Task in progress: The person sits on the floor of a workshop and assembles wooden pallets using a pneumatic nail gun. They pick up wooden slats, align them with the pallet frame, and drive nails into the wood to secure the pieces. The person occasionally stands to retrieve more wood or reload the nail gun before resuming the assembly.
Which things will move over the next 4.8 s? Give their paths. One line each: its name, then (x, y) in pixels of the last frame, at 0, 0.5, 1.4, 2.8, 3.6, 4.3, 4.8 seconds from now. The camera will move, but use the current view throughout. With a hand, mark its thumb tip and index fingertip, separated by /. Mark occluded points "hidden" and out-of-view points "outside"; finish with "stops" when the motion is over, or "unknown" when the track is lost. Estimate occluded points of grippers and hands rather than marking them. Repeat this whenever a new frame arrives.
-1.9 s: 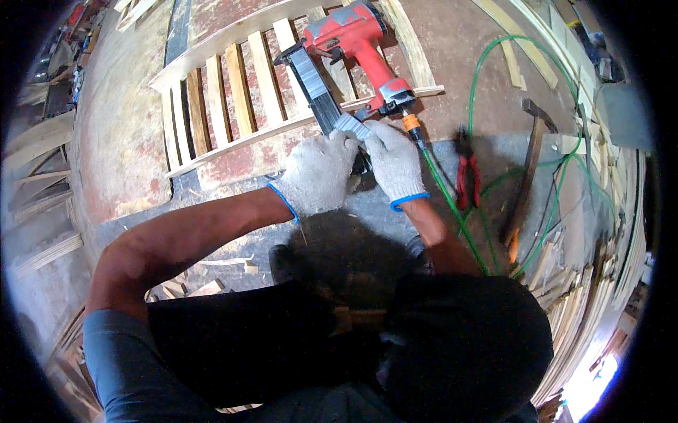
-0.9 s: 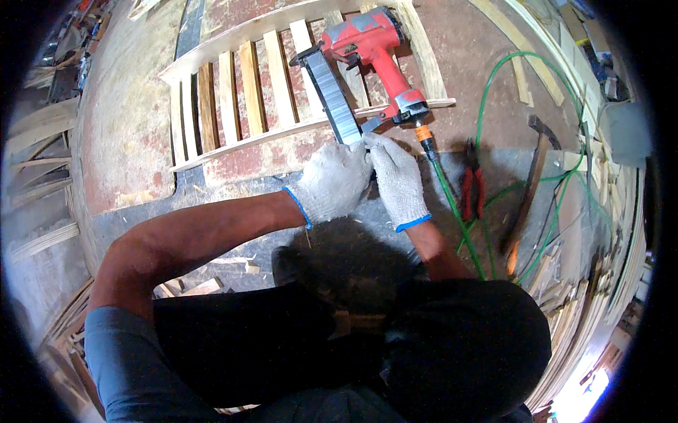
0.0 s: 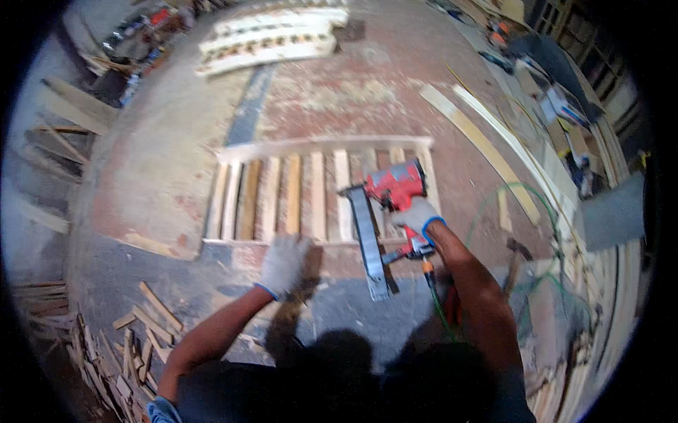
red pneumatic nail gun: (392, 209) (489, 299) (491, 298) (475, 296) stops
slatted wooden pallet frame: (320, 194) (326, 191) (305, 218) (290, 204) (293, 204) (285, 212) (282, 216)
knotty wooden slat with bark edge: hidden hidden hidden (190, 351) (173, 333) (222, 292) (248, 283)
left hand: (304, 259)/(308, 244) (301, 246)/(299, 241) (271, 262)/(276, 251) (191, 330)/(184, 323) (163, 331)/(168, 323) (197, 274)/(209, 266) (225, 263)/(237, 260)
right hand: (395, 223)/(409, 217) (479, 311)/(488, 300) (455, 291)/(462, 289) (405, 258)/(404, 267) (395, 265)/(395, 275) (389, 277)/(387, 279) (369, 291)/(371, 281)

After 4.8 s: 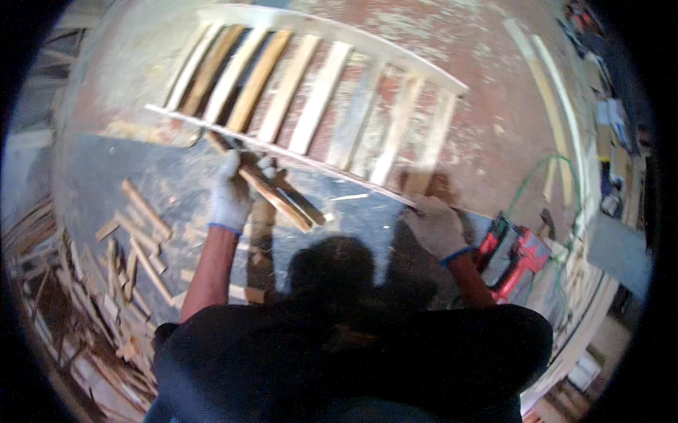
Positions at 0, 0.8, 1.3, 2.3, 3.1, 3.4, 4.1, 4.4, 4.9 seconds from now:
slatted wooden pallet frame: (309, 97) (357, 75) (364, 67) stops
knotty wooden slat with bark edge: (260, 182) (294, 90) (412, 161) (173, 281) hidden hidden (156, 326) stops
thick wooden slat: (225, 287) (225, 287) (225, 287) (225, 287) (225, 287) (225, 287) (214, 284) (194, 291) (179, 300)
pale wooden slat: (231, 286) (231, 286) (231, 286) (231, 286) (231, 286) (231, 286) (231, 286) (231, 286) (220, 266)
left hand: (231, 154)/(248, 149) (279, 50)/(289, 54) (389, 135)/(394, 133) (177, 274)/(180, 275) (152, 224)/(145, 231) (151, 226)/(145, 231) (208, 295)/(196, 281) (194, 297)/(184, 289) (215, 273)/(210, 260)
right hand: (410, 213)/(413, 201) (372, 220)/(372, 211) (370, 227)/(361, 227) (395, 222)/(384, 224) (410, 214)/(402, 219) (413, 220)/(405, 223) (399, 219)/(391, 225) (415, 218)/(407, 223) (427, 213)/(418, 215)

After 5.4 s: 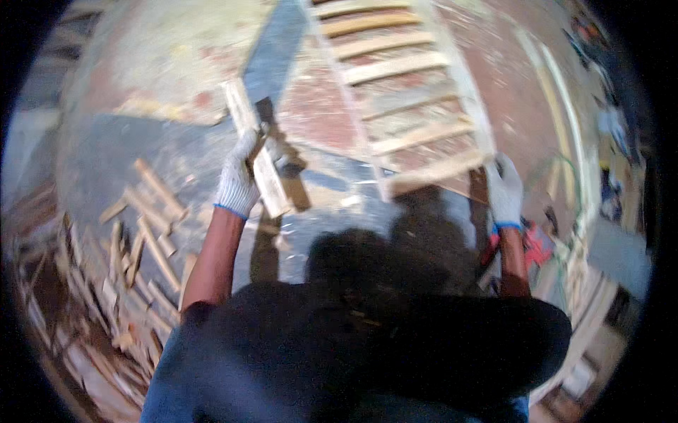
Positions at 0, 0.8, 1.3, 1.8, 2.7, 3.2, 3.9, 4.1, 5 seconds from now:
red pneumatic nail gun: (528, 245) (528, 245) (528, 245) (528, 245) (528, 245) (528, 245) (535, 266) (533, 265) (530, 271)
slatted wooden pallet frame: (394, 72) (444, 66) (460, 66) (452, 68) (438, 88) (437, 106) stops
pale wooden slat: (255, 148) (356, 80) (425, 153) (416, 152) (405, 149) (403, 149) (419, 160) stops
left hand: (259, 133)/(273, 130) (372, 85)/(366, 90) (430, 157)/(449, 139) (427, 170)/(438, 142) (416, 163)/(417, 146) (409, 161)/(414, 148) (424, 170)/(430, 159) stops
right hand: (494, 166)/(503, 160) (470, 190)/(472, 185) (510, 178)/(490, 179) (469, 185)/(475, 180) (478, 175)/(473, 176) (484, 211)/(476, 212) (535, 261)/(539, 258) (530, 267)/(539, 267) (531, 277)/(524, 288)

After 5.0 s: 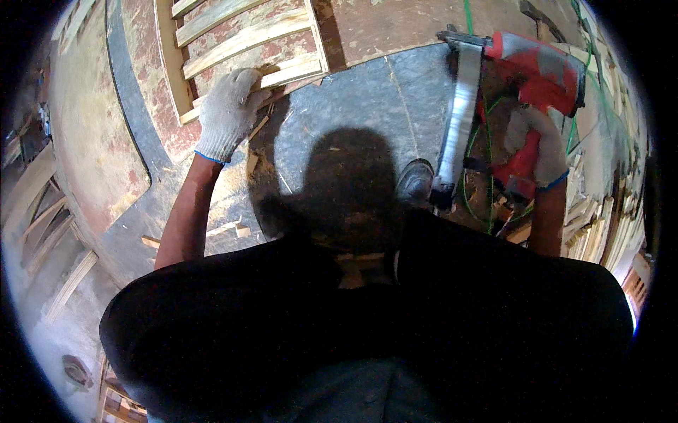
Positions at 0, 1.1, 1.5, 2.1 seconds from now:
red pneumatic nail gun: (514, 100) (432, 104) (432, 100) (428, 97)
right hand: (525, 107)/(523, 129) (450, 109)/(454, 134) (447, 110)/(455, 133) (439, 107)/(451, 127)

